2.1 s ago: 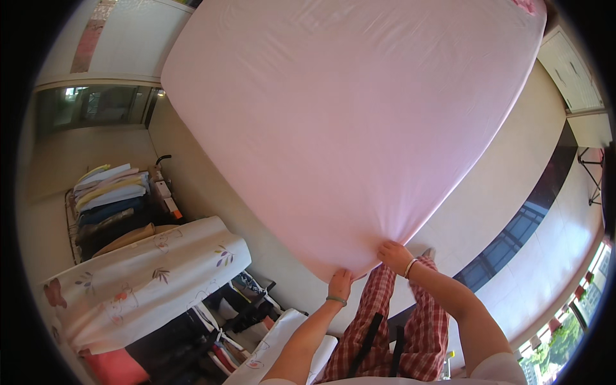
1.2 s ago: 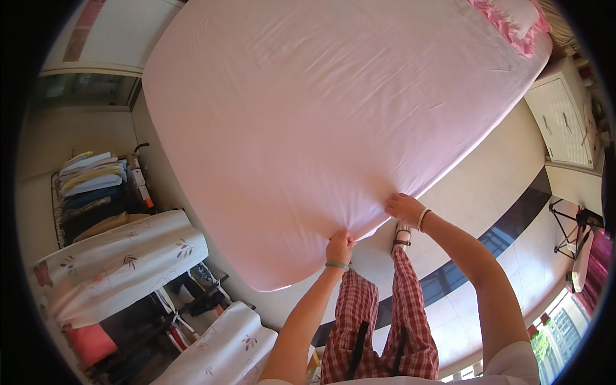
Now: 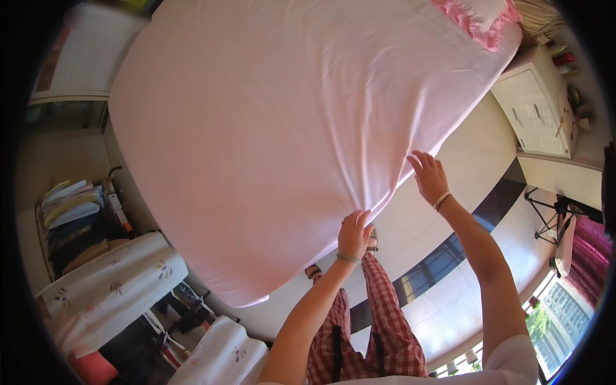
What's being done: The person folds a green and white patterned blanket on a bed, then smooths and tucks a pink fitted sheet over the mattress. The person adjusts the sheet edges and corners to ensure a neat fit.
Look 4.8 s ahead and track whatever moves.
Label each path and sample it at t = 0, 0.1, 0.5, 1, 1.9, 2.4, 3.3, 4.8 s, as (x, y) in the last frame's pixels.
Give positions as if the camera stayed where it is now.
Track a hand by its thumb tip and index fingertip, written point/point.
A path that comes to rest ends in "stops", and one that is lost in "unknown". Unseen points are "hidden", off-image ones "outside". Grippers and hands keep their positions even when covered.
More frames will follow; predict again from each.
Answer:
pink fitted sheet: (284, 111) (290, 102) (306, 85) (294, 85) (331, 60) (343, 51) (374, 29) (374, 29)
pink ruffled pillow: (479, 13) (479, 13) (479, 13) (479, 13) (479, 13) (479, 13) (479, 13) outside
left hand: (372, 225)/(369, 214) (381, 209)/(377, 195) (382, 200)/(378, 197) (383, 216)/(383, 213) (444, 147)/(441, 134) (451, 152)/(449, 149) (491, 144)/(484, 127) (475, 37)/(471, 44)
right hand: (418, 173)/(410, 161) (424, 161)/(416, 151) (421, 161)/(417, 159) (428, 185)/(426, 181) (465, 118)/(461, 114) (476, 134)/(473, 129) (500, 91)/(497, 73) (496, 18)/(493, 25)

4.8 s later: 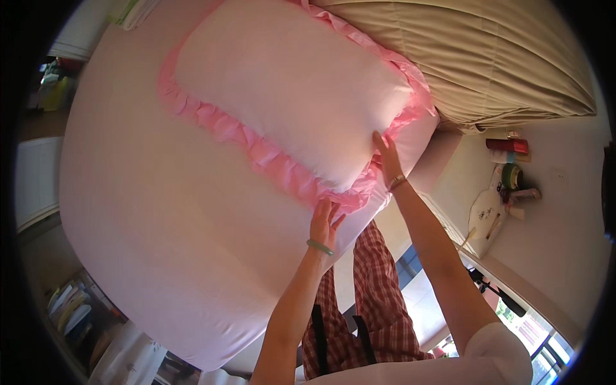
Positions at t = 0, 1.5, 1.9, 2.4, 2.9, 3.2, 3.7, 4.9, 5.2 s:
pink fitted sheet: (178, 193) (204, 133) (218, 106) (218, 105) (208, 84) (213, 89) (181, 145) (179, 163) (184, 159)
pink ruffled pillow: (294, 91) (274, 78) stops
left hand: (330, 199)/(333, 193) (367, 53)/(355, 53) (370, 50)/(368, 43) (369, 58)/(365, 48) (367, 61)/(363, 46) (369, 58)/(364, 42) (429, 161)/(431, 150) (366, 235)/(371, 234) (367, 233)/(372, 232)
right hand: (384, 136)/(384, 137) (441, 141)/(444, 141) (452, 126)/(453, 126) (442, 129)/(444, 129) (446, 119)/(443, 120) (444, 130)/(439, 130) (430, 143)/(429, 141) (444, 129)/(438, 132) (440, 140)/(441, 146)

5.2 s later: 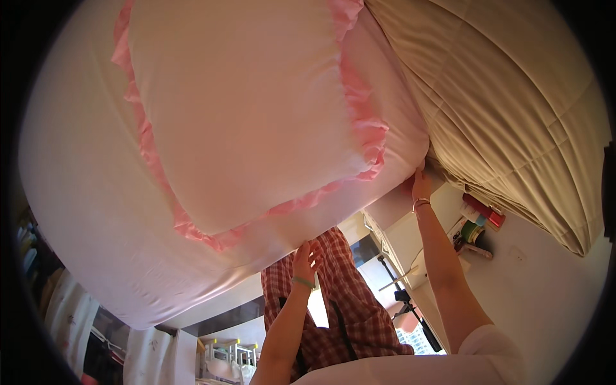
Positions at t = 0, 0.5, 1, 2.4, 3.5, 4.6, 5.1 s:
pink fitted sheet: (96, 173) (90, 183) (56, 177) (56, 177) (56, 177) (56, 177) (136, 175)
pink ruffled pillow: (245, 106) (245, 106) (247, 70) (245, 34) (235, 42) (257, 68) (268, 69)
left hand: (304, 243)/(309, 241) (304, 244)/(307, 244) (210, 222)/(195, 220) (183, 76)/(197, 75) (244, 189)/(243, 194) (306, 246)/(306, 227) (272, 226)/(269, 213)
right hand: (412, 166)/(410, 170) (396, 181)/(394, 185) (377, 139)/(375, 141) (367, 66)/(347, 62) (380, 103)/(377, 102) (316, 163)/(325, 136) (265, 218)/(257, 192)

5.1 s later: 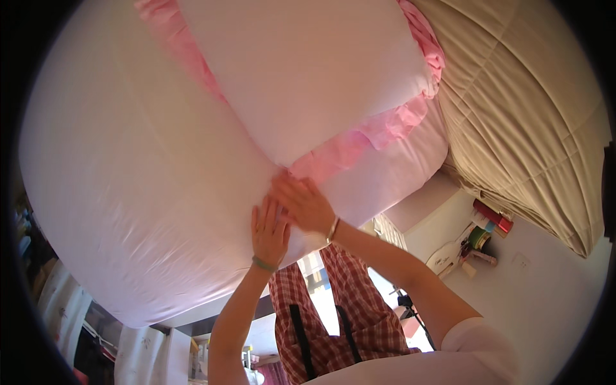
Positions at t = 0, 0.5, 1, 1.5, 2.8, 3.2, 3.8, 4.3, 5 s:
pink fitted sheet: (154, 159) (191, 152) (200, 141) (206, 141) (199, 154) (164, 177) (171, 158) stops
pink ruffled pillow: (308, 58) (308, 58) (308, 58) (308, 58) (308, 58) (308, 58) (290, 31) (232, 27) (235, 22)
left hand: (290, 226)/(289, 213) (359, 229)/(370, 211) (369, 216)/(376, 206) (427, 139)/(434, 123) (433, 162)/(441, 147) (305, 207)/(315, 188) (288, 196)/(291, 206) (266, 224)/(265, 222) (229, 273)/(225, 266)
right hand: (285, 218)/(279, 190) (427, 149)/(437, 134) (442, 157)/(436, 151) (438, 161)/(433, 154) (436, 148)/(433, 140) (428, 147)/(422, 143) (400, 123)/(400, 133) (236, 144)/(229, 129) (200, 99)/(201, 91)

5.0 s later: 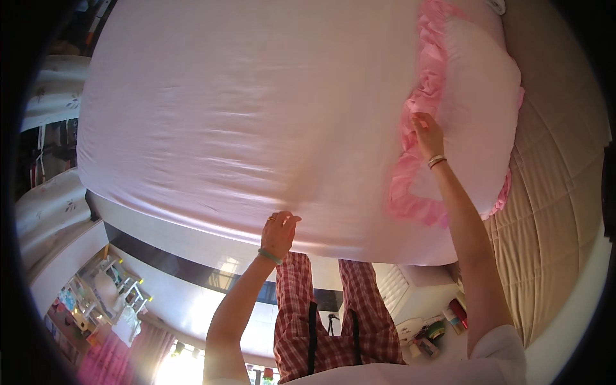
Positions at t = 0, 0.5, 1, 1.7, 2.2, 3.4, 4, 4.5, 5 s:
pink fitted sheet: (284, 111) (272, 112) (264, 112) (278, 120) (275, 113) (218, 114) (220, 122) (201, 103) (200, 106)
left hand: (294, 225)/(299, 218) (280, 262)/(284, 241) (254, 179)/(252, 154) (251, 262)/(254, 246) (309, 236)/(320, 221) (170, 243)/(170, 231) (137, 172)/(129, 161) (134, 176)/(127, 164) (109, 137)/(104, 128)
right hand: (415, 117)/(416, 113) (320, 248)/(322, 226) (289, 157)/(283, 134) (286, 259)/(277, 248) (346, 219)/(366, 197) (181, 248)/(177, 237) (152, 168)/(145, 150) (155, 178)/(146, 163) (121, 131)/(119, 114)

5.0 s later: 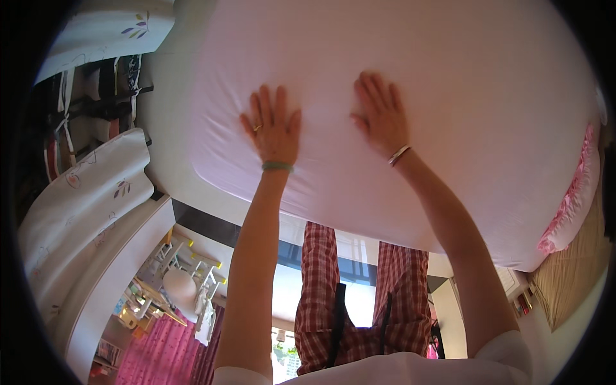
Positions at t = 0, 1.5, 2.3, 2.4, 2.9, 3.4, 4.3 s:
pink fitted sheet: (414, 101) (395, 38) (445, 38) (441, 23) (441, 21) (464, 24) outside
left hand: (298, 112)/(282, 89) (221, 84)/(216, 79) (174, 100)/(181, 83) (188, 70)/(198, 49) outside outside outside
right hand: (353, 116)/(359, 84) (222, 57)/(230, 28) (193, 169)/(204, 172) (190, 146)/(198, 147) (278, 6)/outside (220, 20)/(223, 25) outside

